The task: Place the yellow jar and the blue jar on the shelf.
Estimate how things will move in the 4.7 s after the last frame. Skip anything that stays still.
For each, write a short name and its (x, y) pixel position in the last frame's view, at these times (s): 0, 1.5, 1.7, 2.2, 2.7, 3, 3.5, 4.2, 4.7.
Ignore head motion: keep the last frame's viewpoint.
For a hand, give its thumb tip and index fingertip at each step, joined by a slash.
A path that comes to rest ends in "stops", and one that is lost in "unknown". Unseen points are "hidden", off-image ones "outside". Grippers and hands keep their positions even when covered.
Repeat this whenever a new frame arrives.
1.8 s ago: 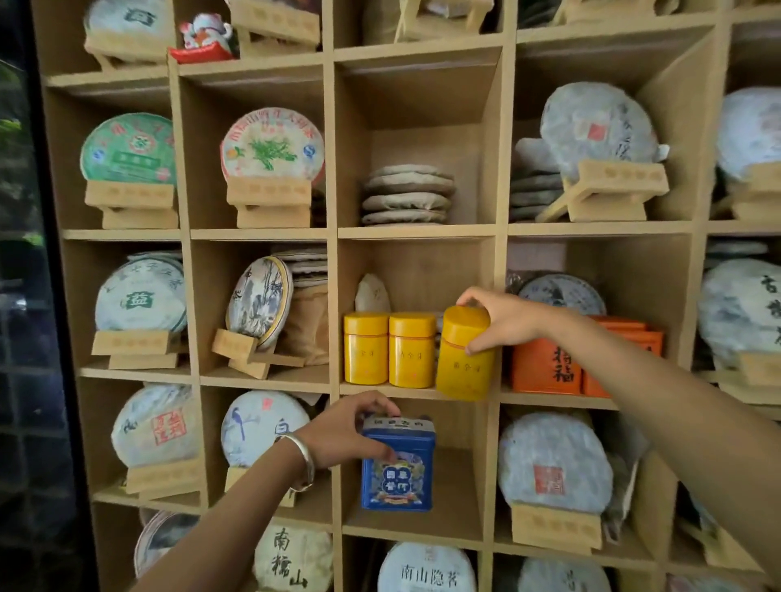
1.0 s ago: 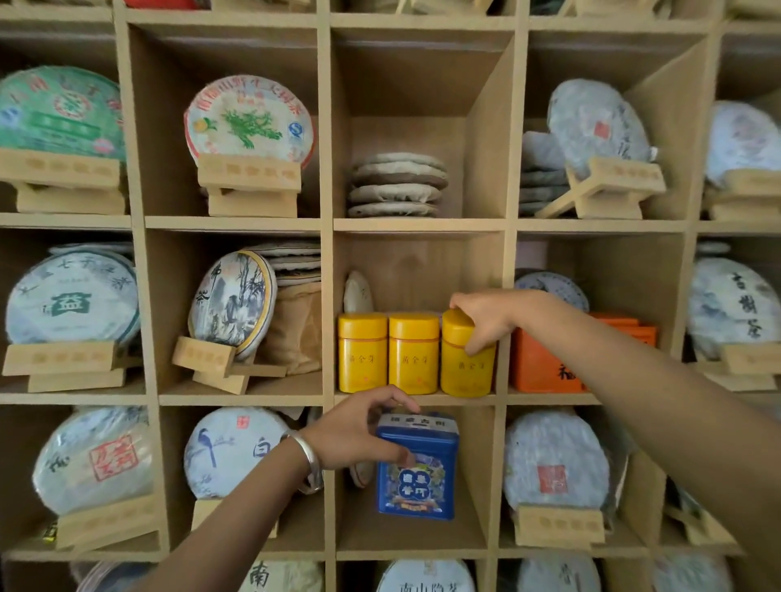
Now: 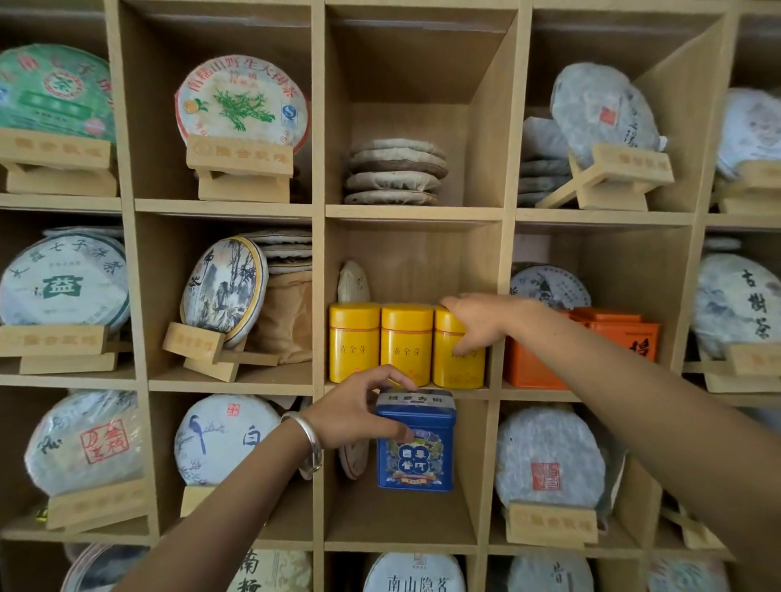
blue square tea tin: (415, 442) (396, 273) (403, 273) (407, 280) stops
left hand: (411, 432)/(417, 388) (392, 259)/(369, 241) (398, 257)/(375, 241) (397, 272)/(377, 250) (396, 278)/(378, 254) (392, 275)/(364, 244) (433, 392)/(443, 355) (447, 433)/(453, 381) (454, 431)/(449, 377)
right hand: (451, 353)/(443, 309) (395, 284)/(412, 270) (402, 282)/(416, 272) (407, 287)/(416, 284) (408, 290)/(419, 283) (415, 282)/(434, 273) (482, 366)/(489, 327) (481, 442)/(479, 381) (474, 438)/(478, 376)

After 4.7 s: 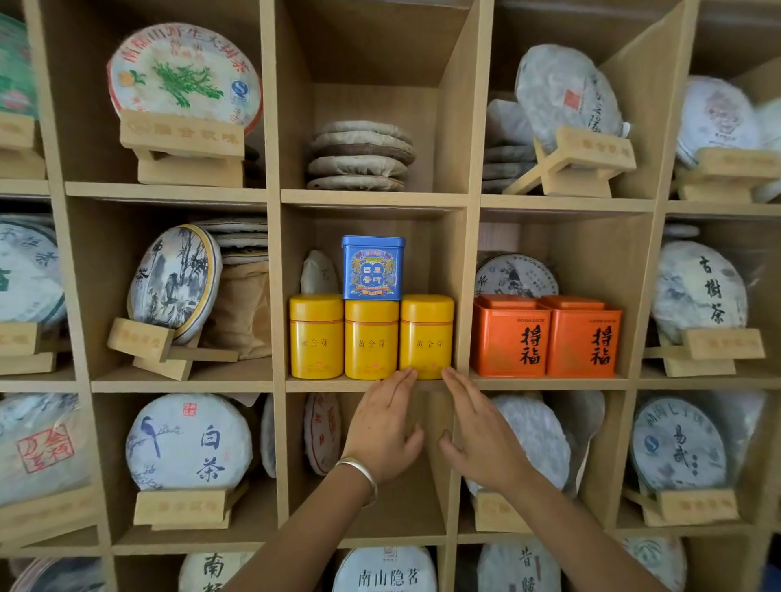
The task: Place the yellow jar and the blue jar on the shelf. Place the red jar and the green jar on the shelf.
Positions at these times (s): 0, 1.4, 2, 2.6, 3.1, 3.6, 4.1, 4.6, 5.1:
left hand: (420, 424)/(415, 369) (370, 425)/(356, 373) (370, 424)/(356, 373) (371, 421)/(358, 370) (405, 399)/(408, 357) outside unknown
right hand: (440, 430)/(444, 367) (381, 449)/(384, 379) (385, 446)/(386, 377) (386, 445)/(386, 375) (447, 420)/(453, 358) outside unknown

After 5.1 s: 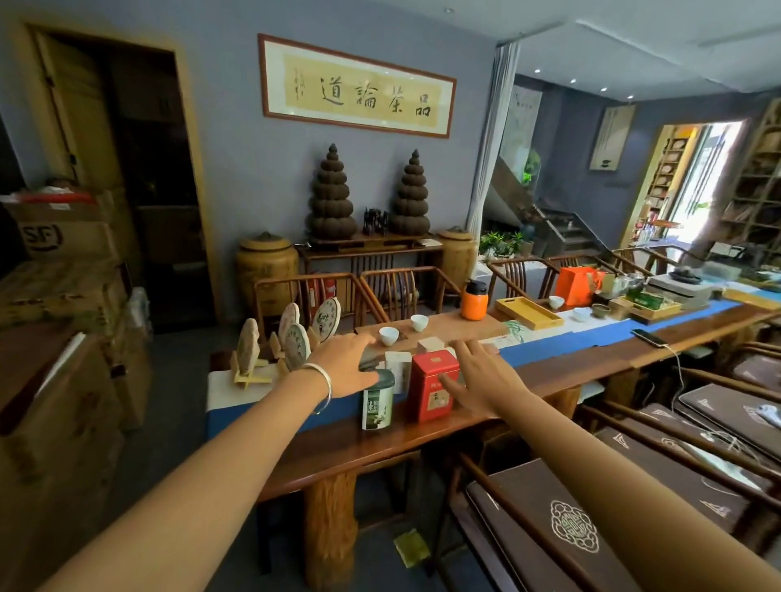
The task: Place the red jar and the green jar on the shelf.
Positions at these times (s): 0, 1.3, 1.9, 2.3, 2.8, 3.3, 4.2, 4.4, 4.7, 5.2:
red rectangular tea tin: (433, 386) (428, 379) (397, 367) (283, 387) outside hidden hidden hidden hidden hidden
green tea tin with dark lid: (377, 400) (382, 392) (342, 385) (178, 496) hidden hidden hidden hidden hidden hidden
left hand: (378, 372)/(373, 338) (389, 394)/(377, 374) (353, 382)/(333, 366) (210, 473)/(149, 463) unknown
right hand: (435, 374)/(447, 340) (437, 378)/(422, 354) (406, 363)/(381, 341) (298, 388)/(249, 361) outside unknown

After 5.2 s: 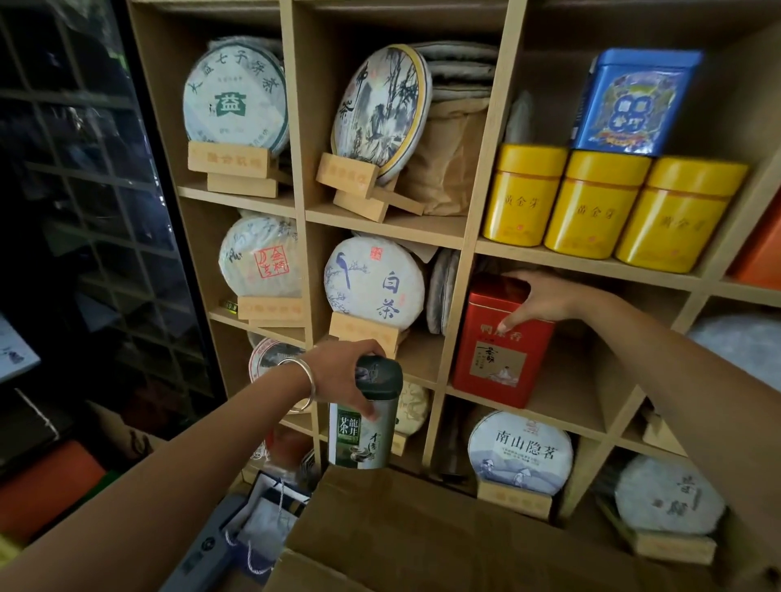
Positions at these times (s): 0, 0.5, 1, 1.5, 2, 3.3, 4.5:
green tea tin with dark lid: (365, 414) (372, 417) (446, 423) (587, 451) (592, 395) (587, 382) (575, 373)
left hand: (378, 416)/(384, 359) (387, 419)/(393, 362) (462, 426)/(474, 367) (610, 458)/(634, 385) (567, 434)/(563, 384) (559, 409)/(545, 391) (541, 400)/(531, 404)
right hand: (498, 331)/(500, 278) (494, 330)/(499, 276) (557, 368)/(579, 312) (580, 476)/(613, 409) (592, 407)/(629, 362) (590, 400)/(625, 393) (587, 415)/(595, 414)

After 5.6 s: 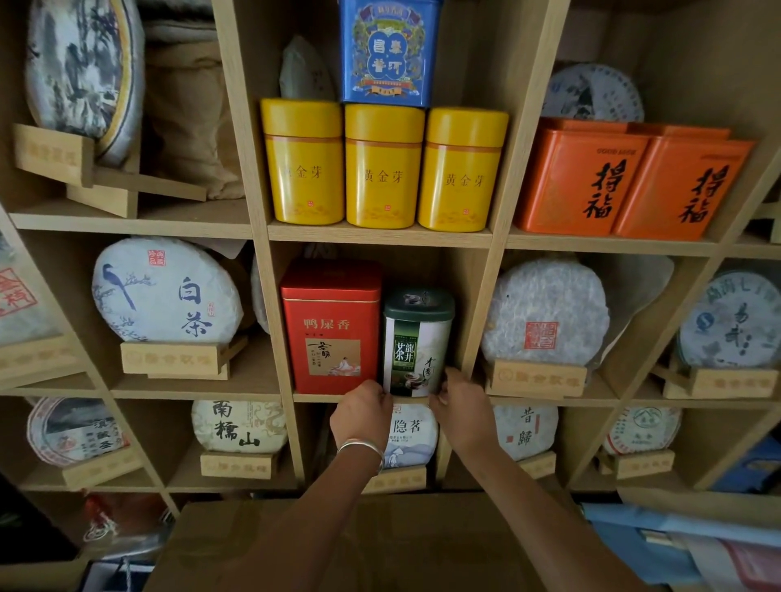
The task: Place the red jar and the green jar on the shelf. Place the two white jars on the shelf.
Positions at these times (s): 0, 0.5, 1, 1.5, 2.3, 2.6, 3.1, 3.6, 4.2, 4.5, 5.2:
left hand: (386, 388)/(381, 393) (389, 391)/(385, 397) (401, 406)/(386, 393) (516, 451)/(505, 410) unknown
right hand: (433, 392)/(440, 382) (432, 391)/(442, 382) (442, 404)/(457, 390) (582, 471)/(622, 431) unknown

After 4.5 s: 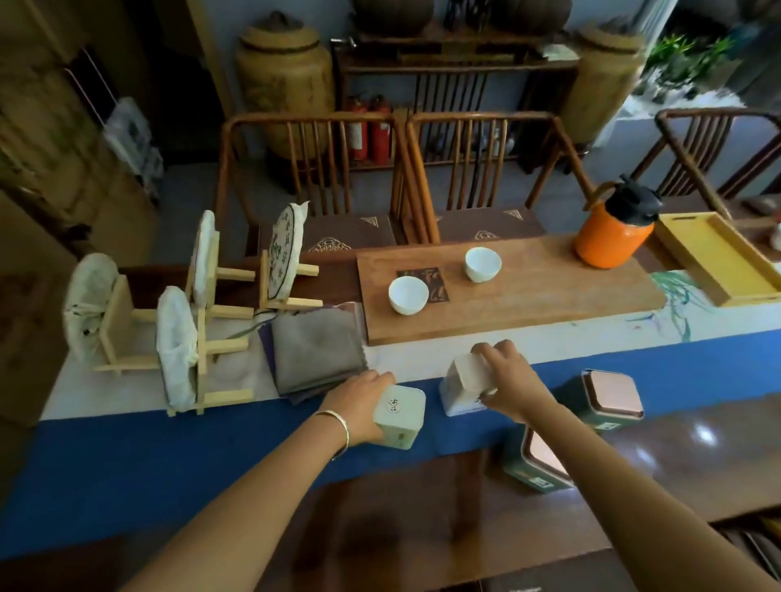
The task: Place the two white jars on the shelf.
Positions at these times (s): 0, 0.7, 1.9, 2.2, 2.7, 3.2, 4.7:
greenish-white tea tin: (397, 416) (328, 355) hidden hidden hidden hidden hidden
white tea tin with calligraphy: (466, 385) (437, 325) hidden hidden hidden hidden hidden
left hand: (387, 436)/(387, 395) (325, 381)/(307, 333) unknown
right hand: (479, 401)/(473, 350) (438, 342)/(438, 277) unknown

